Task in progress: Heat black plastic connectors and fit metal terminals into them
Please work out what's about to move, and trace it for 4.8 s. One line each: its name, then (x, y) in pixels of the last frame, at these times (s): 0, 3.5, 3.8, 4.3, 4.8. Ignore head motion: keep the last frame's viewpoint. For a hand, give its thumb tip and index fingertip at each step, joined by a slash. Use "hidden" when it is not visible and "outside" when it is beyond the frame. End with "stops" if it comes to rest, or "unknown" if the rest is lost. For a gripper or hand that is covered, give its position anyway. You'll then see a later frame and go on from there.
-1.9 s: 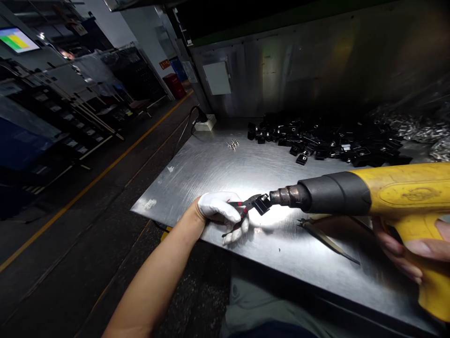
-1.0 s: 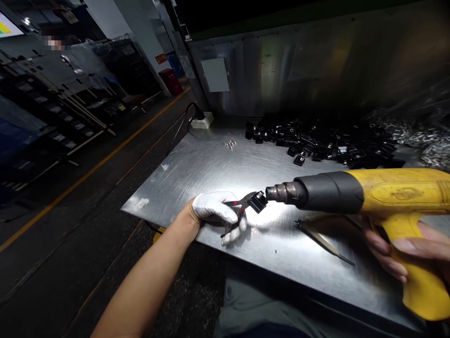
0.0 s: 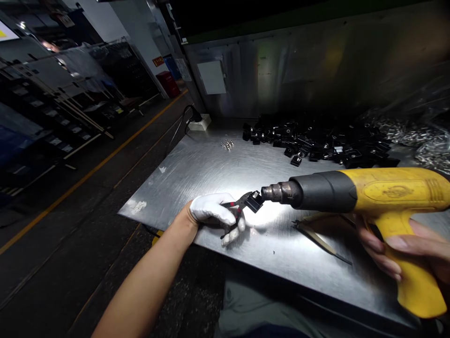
black plastic connector: (255, 201) (254, 191) stops
left hand: (233, 222)/(243, 231) (242, 211)/(248, 210) (243, 211)/(248, 212) (243, 211)/(249, 210) (244, 210)/(249, 208)
right hand: (391, 241)/(374, 238) (396, 246)/(368, 232) (394, 242)/(368, 229) stops

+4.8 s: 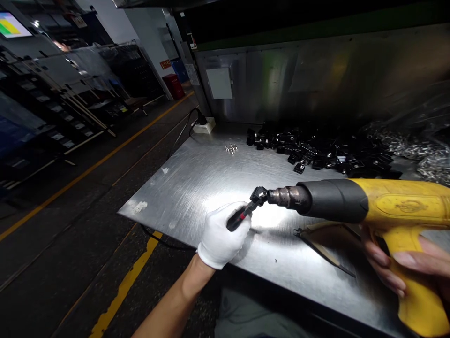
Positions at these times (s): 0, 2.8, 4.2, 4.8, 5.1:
yellow heat gun: (385, 207) (187, 169) stops
red and black pliers: (242, 214) (186, 285) (252, 259) (255, 233) (255, 236)
black plastic connector: (259, 195) (196, 255) (270, 237) (270, 215) (270, 217)
curved metal tweezers: hidden (350, 257) (334, 237) (328, 226) (327, 229)
left hand: (247, 216)/(252, 213) (204, 289)/(211, 278) (261, 270)/(258, 254) (260, 240)/(264, 231) (261, 243)/(262, 233)
right hand: (400, 256)/(370, 238) (225, 201)/(235, 198) (334, 245)/(318, 235) (319, 240)/(306, 209) (317, 243)/(306, 211)

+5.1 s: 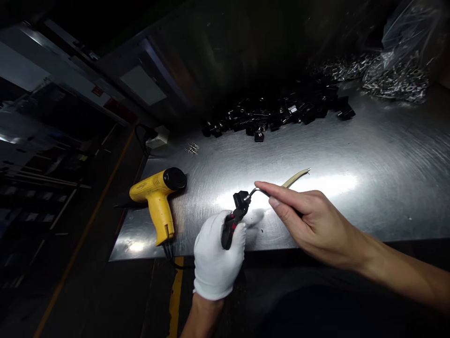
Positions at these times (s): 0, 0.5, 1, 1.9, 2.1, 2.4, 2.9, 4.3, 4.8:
red and black pliers: (232, 223) (232, 224) (230, 222) (230, 208) (229, 206) (227, 203) (229, 206) (240, 209) (238, 208)
black plastic connector: (241, 199) (242, 200) (241, 198) (235, 186) (234, 184) (230, 182) (231, 185) (255, 191) (252, 190)
curved metal tweezers: (266, 192) (269, 195) (267, 195) (256, 187) (254, 187) (250, 186) (251, 191) (285, 186) (282, 183)
left hand: (240, 226)/(237, 217) (239, 228)/(239, 217) (237, 226)/(240, 219) (234, 213)/(239, 222) (233, 212)/(239, 220) (231, 210)/(239, 218) (233, 213)/(239, 220) (246, 213)/(239, 223) (243, 213)/(237, 222)
right hand: (275, 206)/(256, 181) (279, 208)/(258, 183) (274, 209)/(254, 183) (261, 201)/(250, 173) (257, 200)/(248, 172) (253, 200)/(246, 172) (255, 203)/(249, 175) (287, 188)/(269, 178) (284, 184)/(267, 178)

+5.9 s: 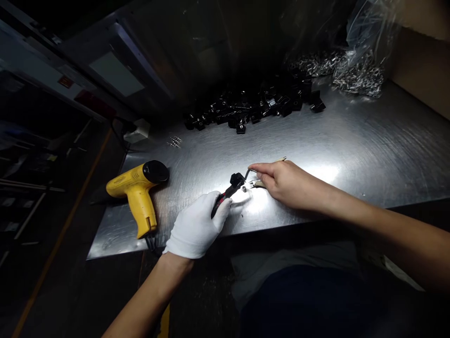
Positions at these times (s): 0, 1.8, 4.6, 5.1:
red and black pliers: (224, 195) (173, 209) (236, 167) (223, 128)
black plastic connector: (237, 179) (168, 192) hidden hidden
curved metal tweezers: (256, 171) (174, 134) (367, 209) (335, 173)
left hand: (228, 202)/(220, 210) (175, 218)/(186, 208) (233, 184)/(236, 162) (211, 140)/(218, 127)
right hand: (260, 174)/(248, 167) (173, 146)/(177, 139) (374, 225)/(362, 228) (334, 182)/(327, 181)

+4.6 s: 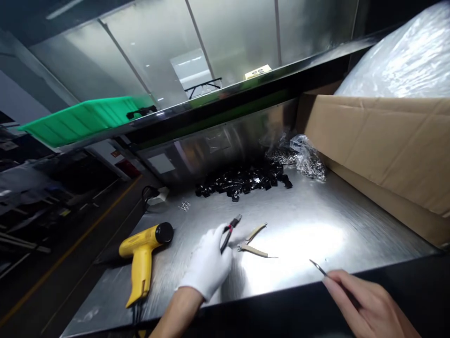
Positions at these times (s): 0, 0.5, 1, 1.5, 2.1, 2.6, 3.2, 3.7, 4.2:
red and black pliers: (229, 231) (224, 200) (229, 199) (222, 211) (215, 229) (225, 202) (228, 200) (221, 206) (214, 228)
curved metal tweezers: (325, 274) (304, 240) (304, 240) (253, 198) (235, 199) (248, 193) (245, 193) (244, 193) (230, 201)
black plastic connector: hidden hidden hidden hidden hidden hidden (230, 196) (226, 194) (219, 210)
left hand: (225, 246)/(230, 227) (214, 208)/(221, 199) (217, 205)/(226, 196) (217, 223)/(218, 208) (210, 241)/(214, 223) (226, 210)/(222, 204) (228, 207)/(224, 205) (220, 216)/(222, 208) (215, 245)/(220, 232)
right hand: (330, 290)/(327, 295) (303, 248)/(301, 246) (304, 247)/(300, 245) (248, 205)/(253, 203) (233, 203)/(235, 196) (243, 197)/(245, 192) unknown

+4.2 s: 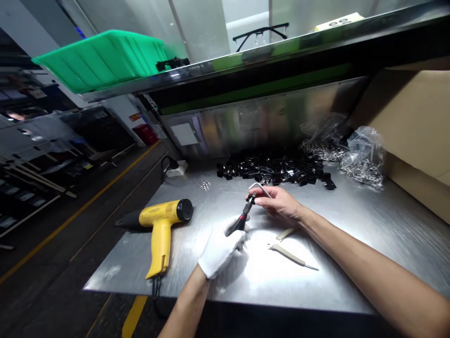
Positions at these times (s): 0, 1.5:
red and black pliers: (243, 217) (170, 287)
curved metal tweezers: (264, 191) (284, 210)
black plastic connector: (251, 198) (176, 251)
left hand: (245, 237)/(248, 222) (177, 285)/(182, 278)
right hand: (255, 199)/(251, 195) (286, 213)/(288, 209)

